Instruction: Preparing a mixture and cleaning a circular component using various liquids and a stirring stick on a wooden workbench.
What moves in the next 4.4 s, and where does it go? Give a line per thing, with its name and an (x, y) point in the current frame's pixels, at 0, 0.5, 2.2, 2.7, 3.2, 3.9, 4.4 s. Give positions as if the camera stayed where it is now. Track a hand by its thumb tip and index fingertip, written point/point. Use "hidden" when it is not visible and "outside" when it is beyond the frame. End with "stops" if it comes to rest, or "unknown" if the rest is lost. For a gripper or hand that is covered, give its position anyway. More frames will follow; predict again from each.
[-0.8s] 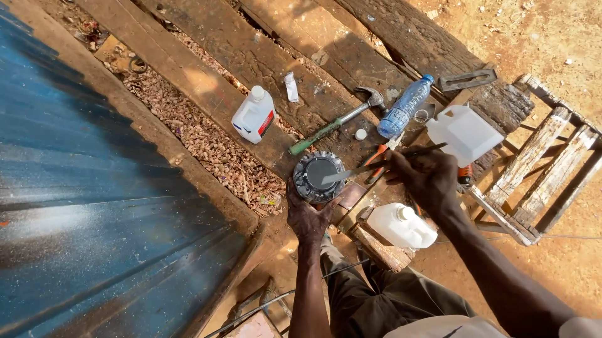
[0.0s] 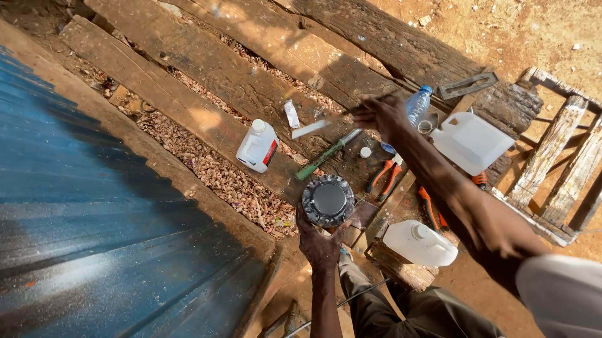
round dark grey patterned paint cup: (328, 201) (328, 203) hidden hidden outside outside outside
right hand: (362, 97)/(361, 107) (365, 148)/(363, 146) outside/(554, 305) outside outside outside outside

